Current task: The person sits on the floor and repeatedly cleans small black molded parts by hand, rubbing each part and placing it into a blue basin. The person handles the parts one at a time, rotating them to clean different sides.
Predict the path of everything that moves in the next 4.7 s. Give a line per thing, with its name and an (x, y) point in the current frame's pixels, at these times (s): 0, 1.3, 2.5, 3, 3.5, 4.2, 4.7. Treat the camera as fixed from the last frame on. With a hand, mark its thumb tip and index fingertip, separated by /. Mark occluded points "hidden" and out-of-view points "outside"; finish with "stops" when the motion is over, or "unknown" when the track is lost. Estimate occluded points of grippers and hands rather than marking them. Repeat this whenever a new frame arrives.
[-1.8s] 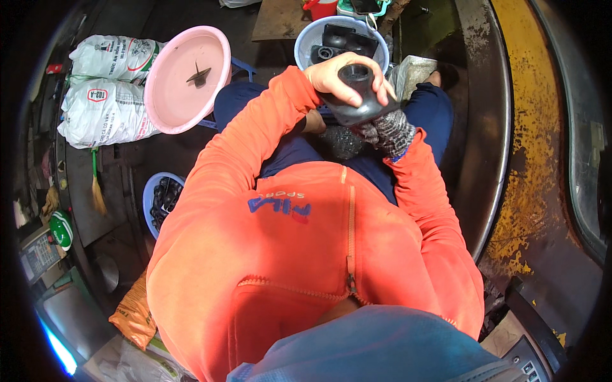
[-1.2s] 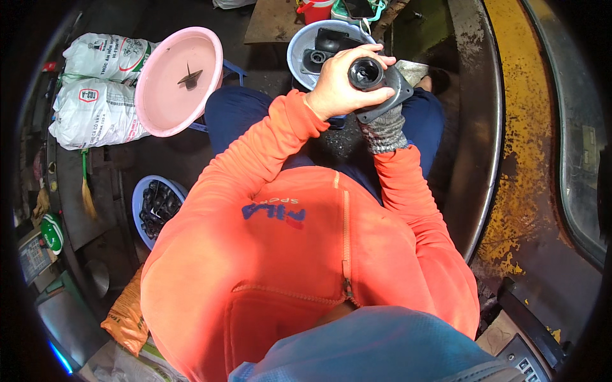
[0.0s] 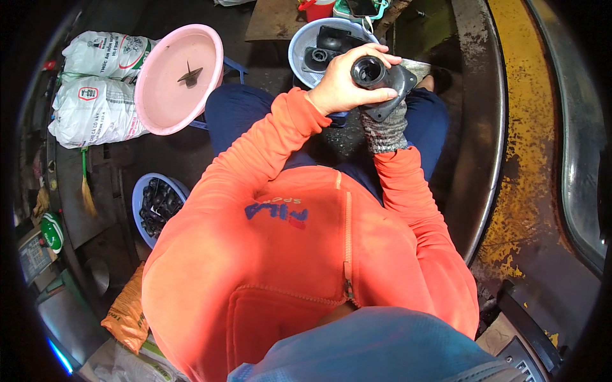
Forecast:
black plastic horn part: (381, 84) (381, 91) (371, 96) (365, 122) (333, 22) (378, 20) (372, 39)
yellow sliding machine door with window: (560, 181) (560, 181) (560, 181) (560, 181) (560, 181) (591, 157) hidden
left hand: (389, 97)/(388, 71) (391, 102)/(389, 77) (385, 111)/(382, 78) (356, 132)/(383, 115) (323, 13)/(341, 16) outside/(374, 5) (365, 8)/(375, 3)
right hand: (357, 82)/(364, 64) (350, 107)/(356, 81) (351, 102)/(356, 76) (350, 120)/(348, 96) (524, 207)/(538, 201) unknown

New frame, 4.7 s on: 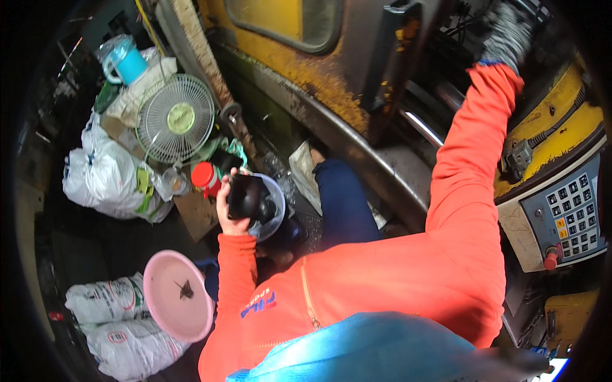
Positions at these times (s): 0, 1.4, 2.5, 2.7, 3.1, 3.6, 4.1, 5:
black plastic horn part: (247, 198) (290, 192) (199, 282) (194, 263) (278, 230) (278, 246) (276, 252) (276, 258)
black plastic horn part with sprue: hidden outside (190, 290) (197, 301) stops
small green-handled trimming knife: hidden hidden hidden hidden hidden (422, 63) (478, 108) (479, 114)
yellow sliding machine door with window: (301, 38) (301, 38) (274, 24) (264, 34) (287, 54) (318, 62) (342, 50) (342, 50)
left hand: (227, 186)/(227, 178) (282, 167)/(288, 173) (185, 294)/(187, 288) (176, 271)/(177, 264) (267, 229)/(273, 223) (266, 235)/(275, 240) (268, 245)/(275, 249) (270, 248)/(277, 254)
right hand: (500, 8)/(509, 18) outside (326, 50)/(339, 46) (337, 61)/(349, 57) (368, 54)/(375, 50) (437, 43)/(435, 37) (501, 98)/(493, 95) (501, 104)/(492, 100)

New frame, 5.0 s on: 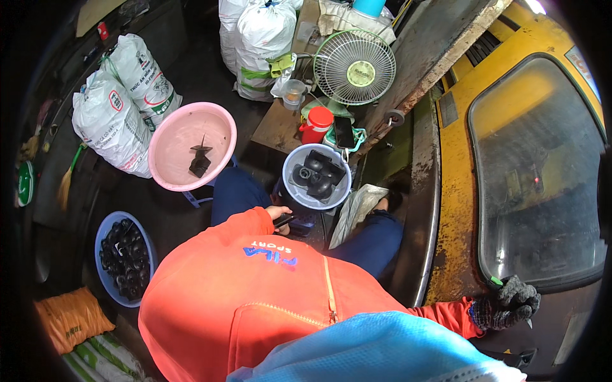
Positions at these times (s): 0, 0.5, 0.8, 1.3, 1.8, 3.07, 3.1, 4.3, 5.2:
black plastic horn part: (283, 220) (283, 220) (282, 220) (281, 219) (283, 211) (351, 195) (351, 197) stops
left hand: (290, 209)/(287, 218) (290, 211)/(287, 221) (289, 210)/(287, 218) (288, 208)/(285, 219) (286, 198)/(287, 205) (359, 201)/(357, 180) stops
right hand: (525, 305)/(523, 299) (524, 308)/(522, 302) (522, 310)/(521, 302) (525, 309)/(523, 299) (525, 310)/(524, 299) (349, 187)/(351, 177) (346, 187)/(349, 176) (330, 205)/(336, 181) (335, 202)/(344, 182)

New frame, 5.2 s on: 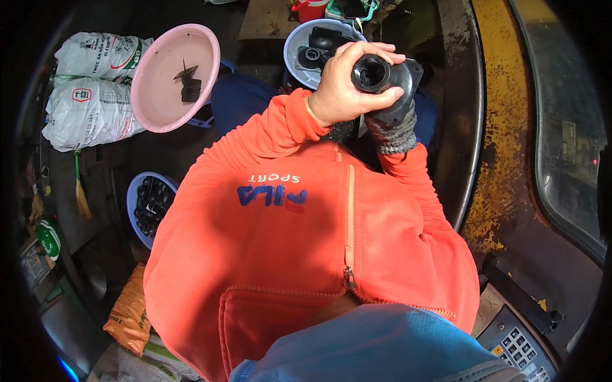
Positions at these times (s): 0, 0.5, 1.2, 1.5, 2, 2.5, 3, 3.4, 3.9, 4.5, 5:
black plastic horn part: (384, 84) (363, 114) (380, 95) (369, 111) (309, 41) (327, 48) (338, 65) (325, 65) (323, 57) (330, 45) (338, 58)
small green-handled trimming knife: hidden hidden hidden hidden hidden hidden hidden (364, 67) (356, 70) (354, 73) (358, 80)
left hand: (393, 92)/(388, 63) (360, 135)/(381, 114) (391, 110)/(386, 77) (372, 129)/(385, 101) (295, 29)/(324, 26) (306, 30)/(335, 34) (320, 45)/(357, 40) (315, 45)/(346, 42) (312, 51)/(342, 28) (324, 61)/(333, 9) (331, 78)/(335, 26)
right hand: (357, 89)/(365, 61) (344, 106)/(343, 81) (358, 101)/(356, 79) (351, 109)/(343, 92) (382, 79)/(368, 76) (391, 72)/(381, 75) (368, 73)/(356, 64) (372, 80)/(366, 63) (361, 86)/(349, 69) (347, 93)/(348, 67) (375, 81)/(353, 74)

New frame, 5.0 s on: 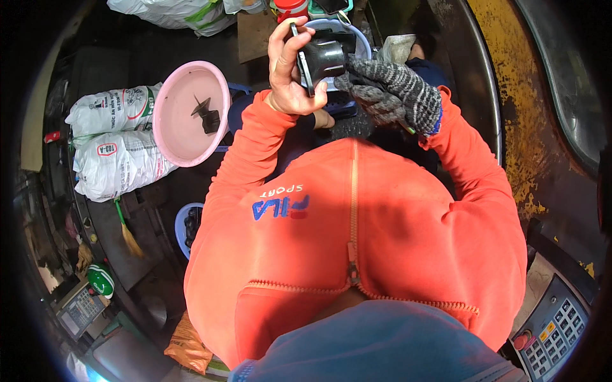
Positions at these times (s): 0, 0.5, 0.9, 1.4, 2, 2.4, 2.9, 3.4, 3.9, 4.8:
black plastic horn part: (318, 58) (326, 73) (308, 67) (302, 60) (305, 53) (319, 56) (218, 74) (202, 225) hidden hidden
black plastic horn part: (311, 61) (311, 61) (311, 61) (311, 61) (311, 61) (311, 61) (311, 61) (311, 61) (311, 61) (329, 50)
small green-handled trimming knife: (348, 73) (347, 64) (345, 58) (340, 62) (340, 67) (343, 75) (362, 54) (371, 52) (367, 54) hidden
left hand: (321, 79)/(301, 30) (259, 59)/(309, 34) (289, 57)/(311, 32) (289, 63)/(303, 17) (308, 69)/(290, 13) (323, 75)/(321, 40) (198, 85)/(200, 76) (200, 230)/(206, 227) (231, 82)/(227, 74) (339, 65)/(324, 34)
right hand: (363, 68)/(343, 68) (344, 66)/(334, 48) (353, 66)/(341, 51) (352, 77)/(336, 58) (349, 88)/(332, 67) (349, 73)/(333, 82) (361, 60)/(361, 49) (372, 63)/(373, 53) (368, 64)/(365, 53) (353, 49)/(345, 47)

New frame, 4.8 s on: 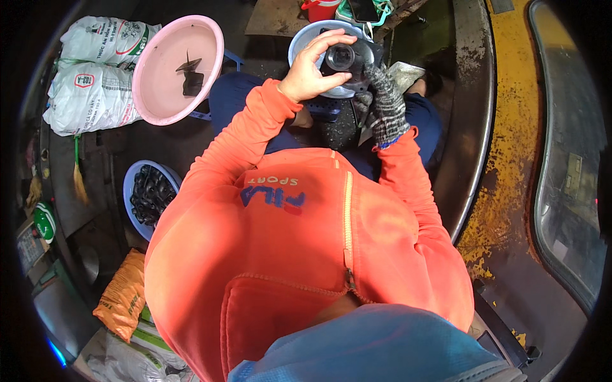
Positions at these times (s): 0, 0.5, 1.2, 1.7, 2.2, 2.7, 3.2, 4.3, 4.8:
black plastic horn part: (346, 60) (369, 83) (361, 107) (354, 100) (379, 98) (363, 100) (374, 85) (373, 85) (360, 106)
left hand: (350, 79)/(351, 44) (382, 96)/(374, 61) (366, 121)/(376, 97) (353, 116)/(377, 97) (383, 107)/(382, 80) (364, 114)/(375, 92) (388, 97)/(377, 65) (383, 98)/(379, 72) (361, 119)/(371, 98)
right hand: (371, 69)/(361, 62) (357, 79)/(355, 59) (346, 102)/(345, 79) (352, 104)/(348, 85) (357, 93)/(365, 68) (342, 108)/(341, 88) (348, 88)/(355, 70) (350, 83)/(356, 65) (340, 110)/(338, 84)

